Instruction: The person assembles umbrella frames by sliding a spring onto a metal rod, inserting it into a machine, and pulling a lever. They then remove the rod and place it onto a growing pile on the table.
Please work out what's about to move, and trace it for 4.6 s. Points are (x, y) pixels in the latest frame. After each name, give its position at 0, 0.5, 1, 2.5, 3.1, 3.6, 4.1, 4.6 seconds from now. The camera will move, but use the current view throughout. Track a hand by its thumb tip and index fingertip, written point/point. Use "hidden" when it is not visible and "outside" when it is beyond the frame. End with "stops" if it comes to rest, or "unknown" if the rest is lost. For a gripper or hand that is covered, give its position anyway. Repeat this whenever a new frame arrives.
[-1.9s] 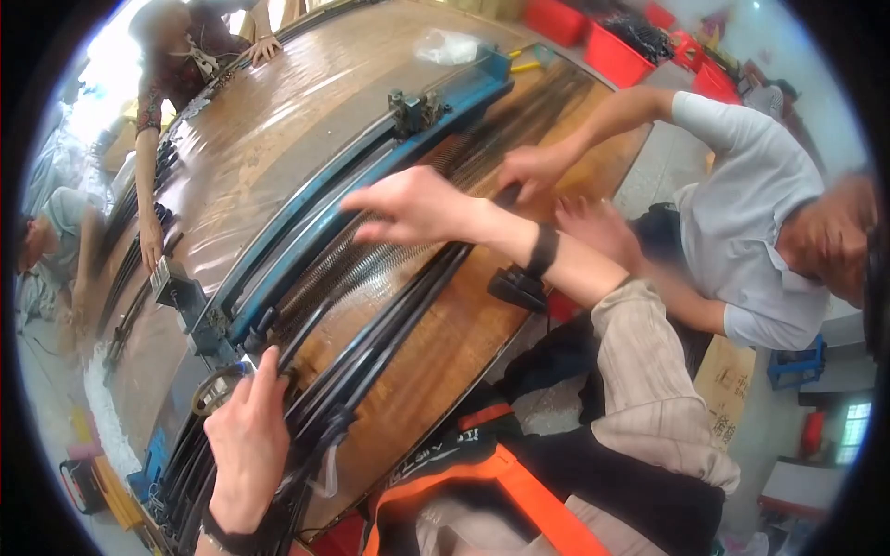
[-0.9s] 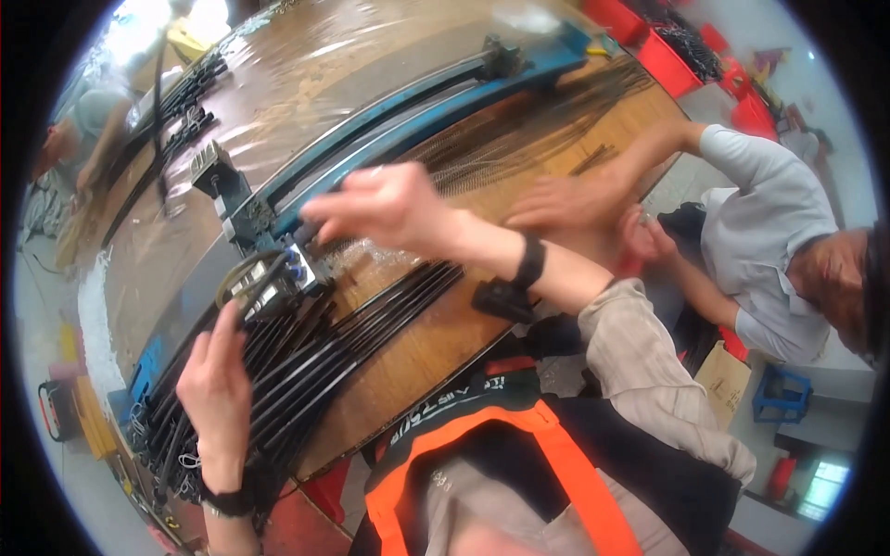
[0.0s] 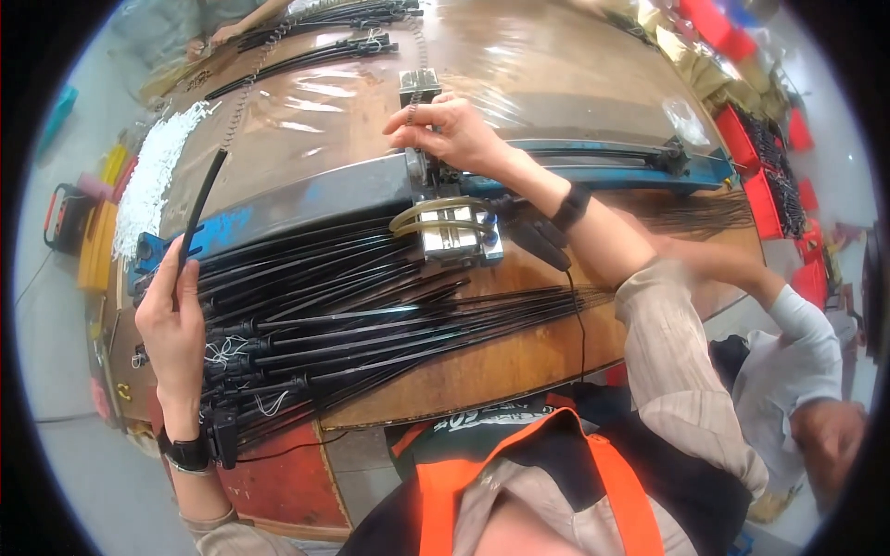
black umbrella rod: (181, 264) (202, 247) (290, 191) (297, 186) (274, 166) (289, 105) stops
black umbrella rod: hidden hidden hidden hidden hidden (421, 315) (543, 297) (492, 275)
long coil spring: (417, 35) (446, 130) (551, 148) (481, 149) hidden hidden hidden hidden
long coil spring: hidden hidden hidden hidden hidden hidden (646, 281) (633, 267)
left hand: (185, 266)/(178, 235) (219, 235)/(218, 205) (388, 164)/(375, 163) (390, 159)/(377, 164) (361, 148)/(358, 147) (464, 308)/(461, 307) (480, 298)/(497, 278) (476, 276)/(505, 254)
right hand: (391, 137)/(385, 131) (549, 130)/(547, 132) (645, 149)/(646, 150) (562, 220)/(559, 204) (529, 264)/(525, 255) (505, 251)/(497, 233) (603, 281)/(606, 266) (602, 264)/(601, 234)

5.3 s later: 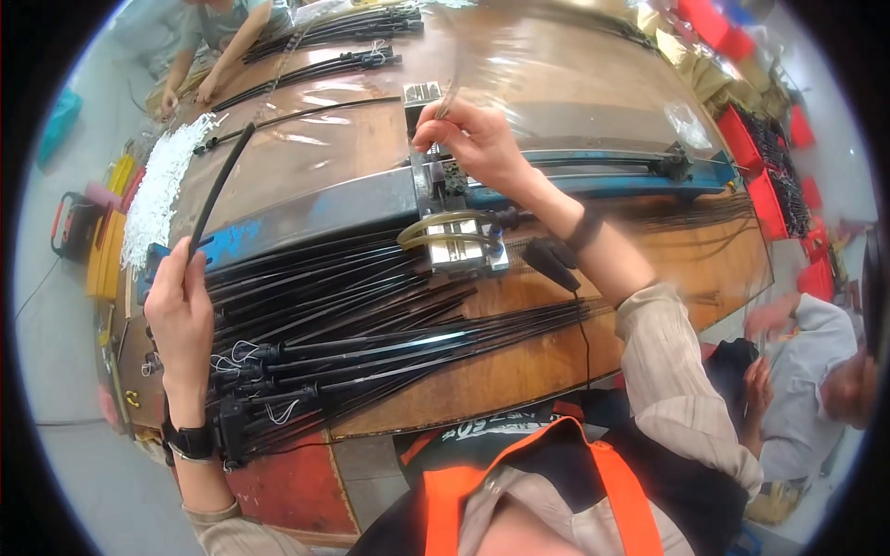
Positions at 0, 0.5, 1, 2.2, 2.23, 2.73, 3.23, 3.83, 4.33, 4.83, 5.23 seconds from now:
black umbrella rod: (191, 250) (202, 253) (291, 193) (284, 206) (285, 208) (275, 171) (295, 127) stops
black umbrella rod: hidden hidden hidden hidden hidden hidden (447, 328) (224, 164) (192, 257) (215, 252) (296, 198)
long coil spring: (452, 69) (351, 141) (557, 156) hidden hidden hidden hidden hidden hidden hidden hidden
long coil spring: hidden hidden hidden hidden hidden hidden (627, 285) (573, 107) (450, 76) (484, 140) (566, 151)
left hand: (195, 254)/(187, 234) (211, 242)/(203, 221) (377, 181)/(373, 177) (380, 174)/(368, 179) (381, 175)/(369, 180) (339, 159)/(341, 153) (478, 347)/(499, 319) (242, 173)/(251, 133) (195, 251)/(189, 232) (253, 226)/(250, 213) (389, 174)/(375, 180)
right hand: (421, 127)/(418, 128) (381, 159)/(382, 156) (639, 152)/(638, 150) (553, 227)/(548, 205) (547, 227)/(542, 206) (544, 286)/(551, 266) (546, 314)/(551, 299) (599, 206)/(596, 194) (397, 153)/(396, 145) (591, 142)/(586, 143) (639, 154)/(641, 152)

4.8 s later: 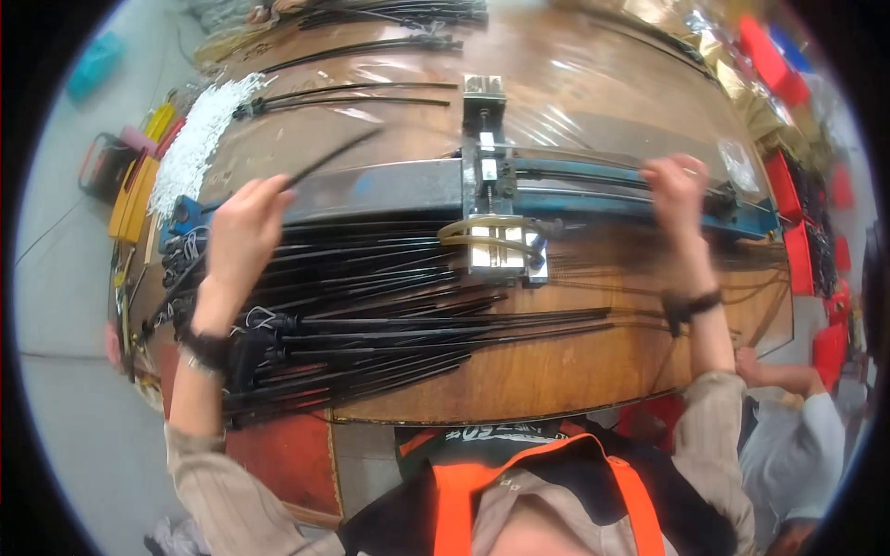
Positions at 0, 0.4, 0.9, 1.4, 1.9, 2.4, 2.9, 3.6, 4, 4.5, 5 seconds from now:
black umbrella rod: (250, 211) (344, 170) (341, 173) (349, 168) (368, 188) (355, 109) stops
black umbrella rod: hidden hidden hidden hidden hidden (448, 316) (447, 307) (217, 208) (243, 205) (345, 170) (340, 173)
long coil spring: (542, 146) (620, 173) (618, 173) (531, 161) hidden hidden hidden hidden hidden hidden hidden
long coil spring: hidden hidden hidden hidden hidden (661, 315) (665, 304) (524, 54) (506, 129) (621, 176) (575, 170)
left hand: (294, 192)/(293, 179) (442, 164)/(427, 167) (444, 160)/(431, 167) (438, 158)/(425, 162) (439, 180)/(434, 183) (442, 286)/(454, 272) (466, 300)/(497, 280) (216, 214)/(212, 189) (271, 193)/(269, 176) (439, 167)/(426, 170) (434, 161)/(419, 166)
right hand: (648, 170)/(643, 169) (692, 191)/(694, 189) (688, 190)/(690, 185) (622, 237)/(618, 218) (572, 257)/(576, 242) (582, 332)/(583, 321) (632, 296)/(644, 276) (463, 145)/(465, 139) (604, 159)/(601, 162) (692, 191)/(694, 189) (621, 248)/(618, 228)

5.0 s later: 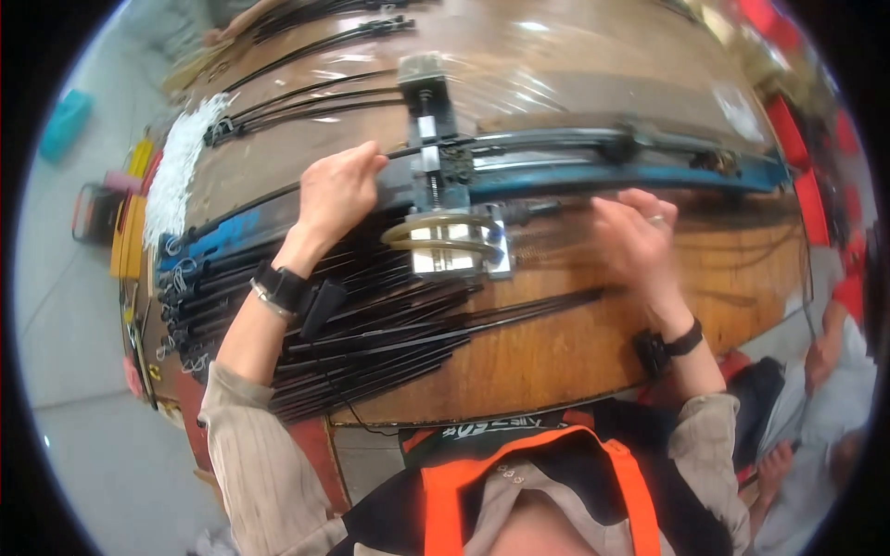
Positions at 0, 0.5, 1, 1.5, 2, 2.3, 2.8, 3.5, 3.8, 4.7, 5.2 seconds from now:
black umbrella rod: (299, 188) (305, 189) (267, 145) (300, 125) (300, 125) (300, 125) (300, 125) (300, 125) (300, 125) hidden hidden
black umbrella rod: hidden hidden (424, 315) (271, 271) (164, 244) (196, 241) (291, 177) (296, 191) (296, 186) (277, 165) (256, 157)
black umbrella rod: hidden hidden (390, 312) (390, 312) (390, 312) (390, 312) (390, 312) (390, 312) (390, 312) (390, 312) (222, 241)
long coil spring: hidden hidden (663, 289) (663, 183) (463, 23) (368, 127) (608, 132) (576, 138) (518, 142) hidden hidden
long coil spring: hidden hidden hidden hidden hidden hidden hidden hidden hidden (664, 276) (612, 99)
left hand: (383, 159)/(370, 167) (385, 163)/(371, 170) (327, 173)/(329, 156) (324, 271)/(338, 249) (157, 256)/(147, 231) (195, 241)/(188, 220) (378, 159)/(369, 155) (384, 162)/(372, 169) (379, 159)/(368, 166) (340, 211)/(337, 201) (258, 236)/(261, 208)
right hand: (607, 220)/(600, 199) (553, 232)/(551, 215) (580, 313)/(586, 306) (676, 248)/(679, 236) (412, 138)/(413, 133) (407, 146)/(417, 139) (693, 144)/(692, 141) (656, 180)/(652, 158) (600, 221)/(601, 200) (570, 284)/(564, 271) (663, 227)/(661, 211)

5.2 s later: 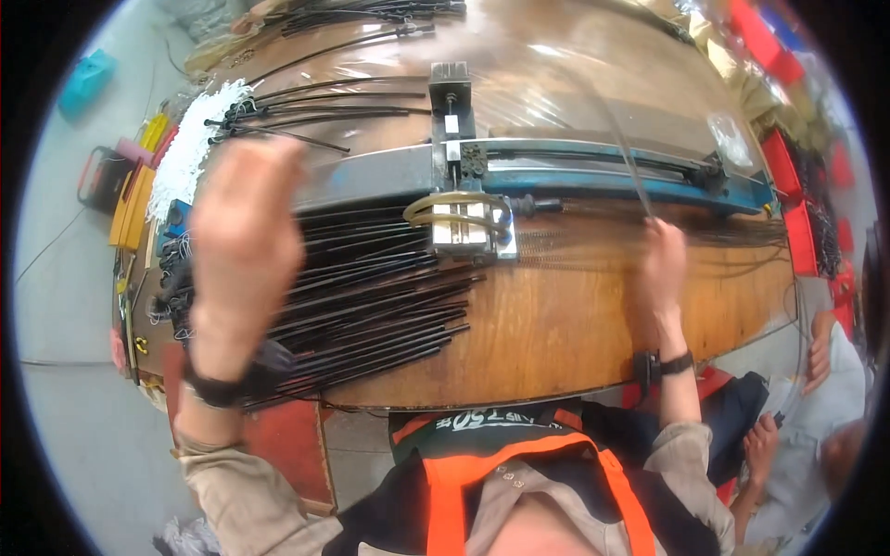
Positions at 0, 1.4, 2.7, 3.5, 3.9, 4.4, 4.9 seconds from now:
black umbrella rod: (236, 208) (215, 210) (317, 177) (308, 171) (268, 138) hidden hidden
long coil spring: (605, 111) (378, 114) (567, 146) hidden hidden hidden hidden
left hand: (293, 183)/(304, 155) (220, 198)/(214, 183) (401, 153)/(389, 158) (398, 148)/(388, 151) (335, 147)/(332, 141) (411, 303)/(404, 302) (441, 312)/(431, 310)
right hand: (649, 227)/(647, 213) (416, 141)/(422, 136) (636, 185)/(635, 162) (548, 215)/(548, 195) (534, 274)/(531, 262) (499, 277)/(491, 269) (532, 290)/(495, 267)

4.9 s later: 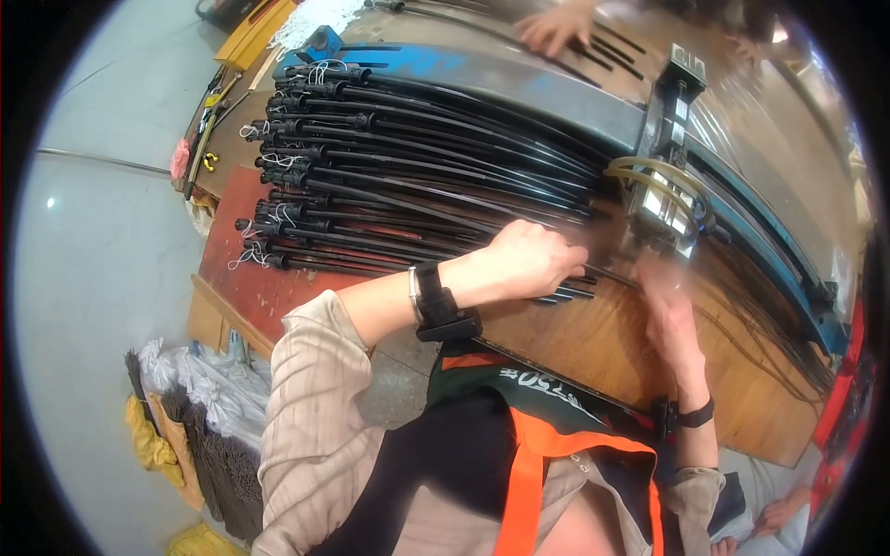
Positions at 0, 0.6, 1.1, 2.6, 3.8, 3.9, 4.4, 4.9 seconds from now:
black umbrella rod: hidden (469, 205) (436, 201) (675, 139) (406, 17) (393, 36) (418, 44) (399, 49)
long coil spring: hidden hidden (685, 290) (770, 323) (740, 66) (715, 30) (730, 42) (592, 49)
left hand: (573, 270)/(563, 262) (562, 248)/(568, 233) (558, 247)/(558, 240) (691, 160)/(720, 167) (424, 10)/outside (398, 36)/(400, 19) (432, 41)/(430, 25) (414, 48)/(413, 34)
right hand: (655, 300)/(643, 260) (655, 291)/(655, 269) (658, 269)/(652, 265) (754, 259)/(789, 249) (673, 100)/(674, 92) (652, 96)/(654, 90) (658, 91)/(662, 88) (641, 106)/(637, 102)

